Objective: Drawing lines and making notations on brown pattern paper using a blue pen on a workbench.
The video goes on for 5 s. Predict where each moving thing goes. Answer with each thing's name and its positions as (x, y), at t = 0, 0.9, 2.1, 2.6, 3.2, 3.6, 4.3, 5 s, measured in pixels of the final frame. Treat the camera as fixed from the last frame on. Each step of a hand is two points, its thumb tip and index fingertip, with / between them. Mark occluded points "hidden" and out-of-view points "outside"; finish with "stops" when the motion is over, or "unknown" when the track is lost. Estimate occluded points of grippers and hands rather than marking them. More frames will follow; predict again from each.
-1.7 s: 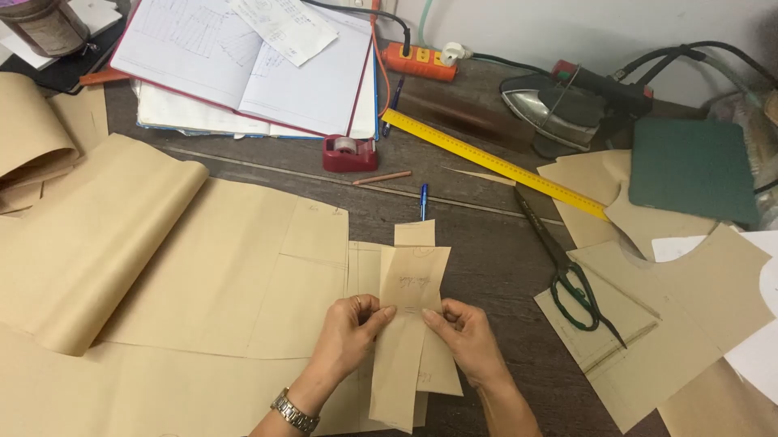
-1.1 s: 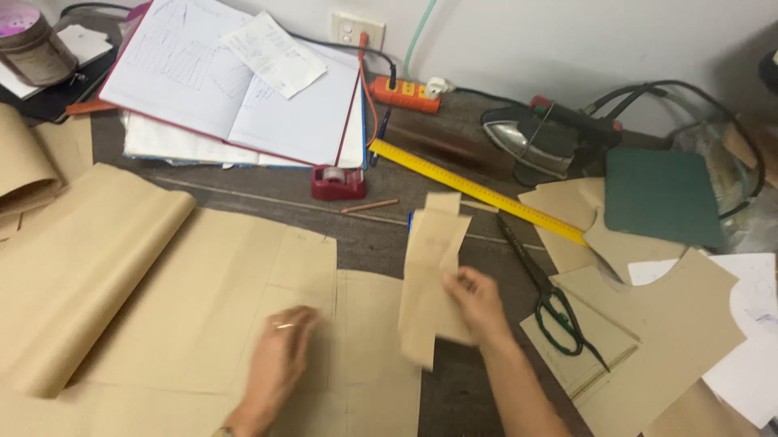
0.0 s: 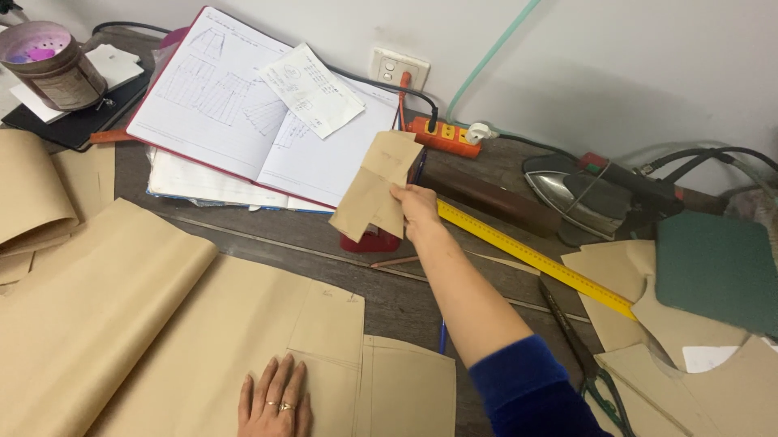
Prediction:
small brown paper pattern strips: (378, 187) (340, 163) stops
blue pen: (444, 334) (450, 321) outside outside outside outside outside outside
long creased brown pattern sheet: (176, 346) (176, 346) (176, 346) (176, 346) (211, 375) (221, 368) (277, 385) (330, 377)
left hand: (302, 390)/(302, 364) (306, 397)/(303, 365) (363, 406)/(348, 368) (399, 424)/(392, 384) outside/(243, 409) outside/(259, 406) (153, 409)/(81, 388) (155, 408)/(119, 425)
right hand: (391, 187)/(390, 188) (430, 296)/(446, 305) (420, 379)/(418, 387) (445, 377)/(437, 375) (427, 384)/(425, 389) (413, 385)/(426, 383) (512, 425)/(518, 423) (527, 427)/(536, 432)

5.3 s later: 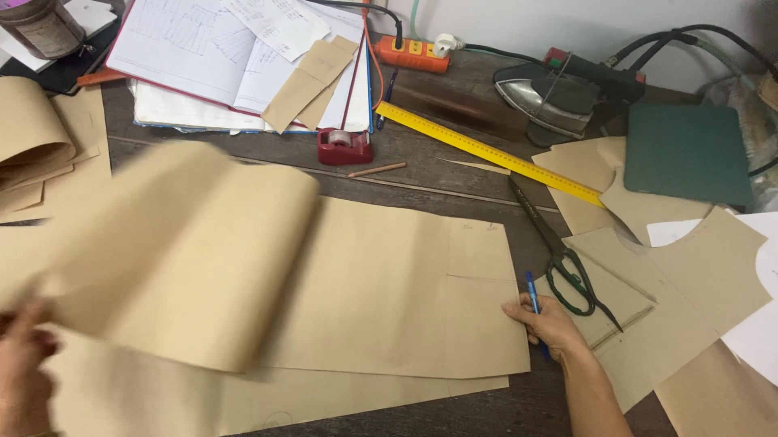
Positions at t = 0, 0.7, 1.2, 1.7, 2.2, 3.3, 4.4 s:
long creased brown pattern sheet: (280, 277) (239, 296) (245, 299) (251, 303) (244, 312) (251, 300) (248, 307)
left hand: (47, 296)/(39, 308) (69, 318)/outside (290, 321)/(267, 277) stops
right hand: (503, 305)/(514, 313) (499, 307)/(510, 318) (509, 312)/(520, 321) (510, 308)/(524, 317) (510, 310)/(534, 323) (509, 310)/(529, 318) (508, 305)/(523, 325)

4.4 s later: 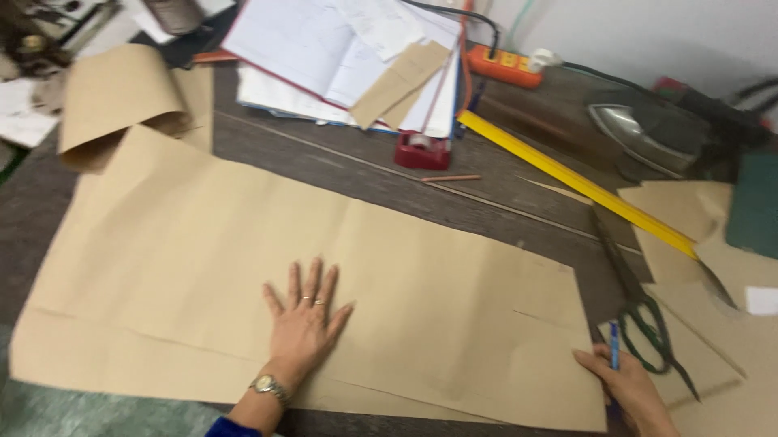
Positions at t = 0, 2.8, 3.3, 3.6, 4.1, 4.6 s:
blue pen: (615, 356) (649, 301) (455, 259) (427, 246) (282, 217) (237, 211)
long creased brown pattern sheet: (316, 291) (404, 263) stops
left hand: (352, 308)/(336, 267) (271, 309)/(253, 274) (263, 304)/(245, 272) (262, 301)/(245, 269) (258, 307)/(240, 275) (245, 309)/(230, 279)
right hand: (573, 344)/(586, 367) (605, 365)/(587, 309) (452, 254)/(436, 255) (406, 245)/(412, 253) (252, 227)/(254, 219) (212, 221)/(215, 221)

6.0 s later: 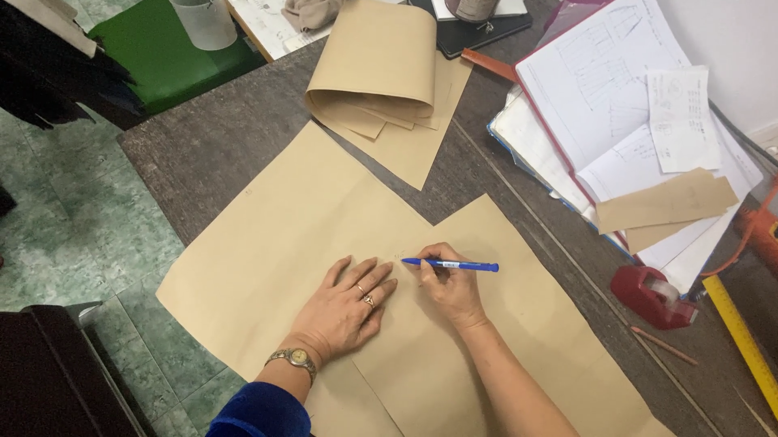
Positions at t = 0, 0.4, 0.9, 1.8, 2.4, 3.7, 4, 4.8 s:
blue pen: (450, 263) (449, 265) (453, 263) (460, 252) (462, 251) (459, 250) (461, 248) (469, 245)
right hand: (421, 261)/(420, 260) (420, 264)/(419, 263) (426, 260)/(425, 259) (431, 248)/(431, 248) (431, 251)/(430, 251) (428, 251)/(430, 251) (429, 249)/(431, 250) (437, 248)/(438, 248)

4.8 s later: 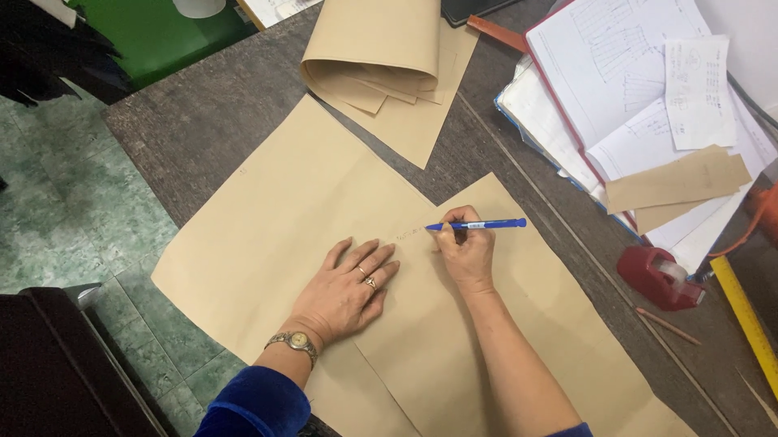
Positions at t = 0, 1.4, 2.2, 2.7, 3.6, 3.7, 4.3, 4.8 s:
blue pen: (475, 225) (485, 223) (298, 131) (290, 129) (292, 125) (292, 126) (297, 123) (298, 121)
left hand: (382, 294)/(396, 265) (381, 295)/(395, 265) (388, 299)/(388, 275) (389, 290)/(378, 283) (388, 293)/(377, 288) stops
right hand: (442, 227)/(443, 228) (450, 227)/(449, 227) (276, 148)/(274, 149) (269, 147)/(269, 150) (269, 142)/(270, 145) (269, 142)/(270, 145) (277, 140)/(276, 142) (280, 139)/(279, 140)

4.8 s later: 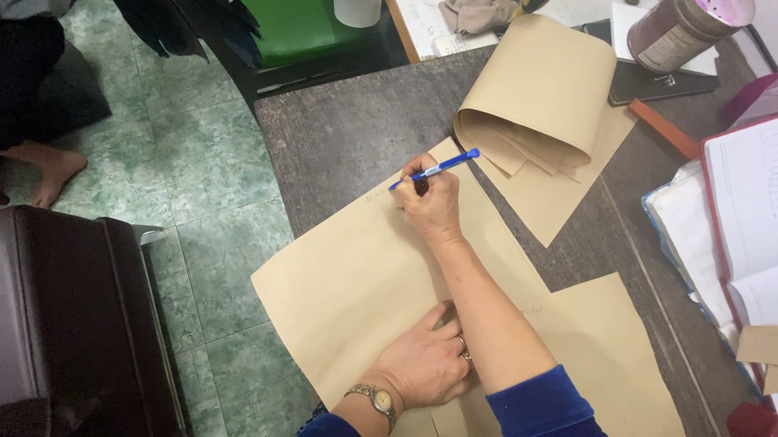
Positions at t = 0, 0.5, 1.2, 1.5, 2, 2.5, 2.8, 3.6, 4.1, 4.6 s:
blue pen: (434, 170) (440, 168) (445, 168) (447, 168) (445, 167) (448, 166) (536, 232) outside outside outside
left hand: (476, 372)/(455, 365) (474, 372)/(455, 364) (478, 369)/(460, 365) (478, 370)/(458, 367) (478, 368)/(459, 365) (478, 369)/(460, 363) (470, 371)/(491, 340) (464, 365)/(490, 336) outside (450, 304)/(433, 281)
right hand: (409, 182)/(407, 182) (414, 180)/(412, 181) (419, 177)/(416, 178) (419, 177)/(417, 180) (417, 178)/(414, 179) (417, 173)/(415, 175) (501, 219)/(497, 212) outside outside outside

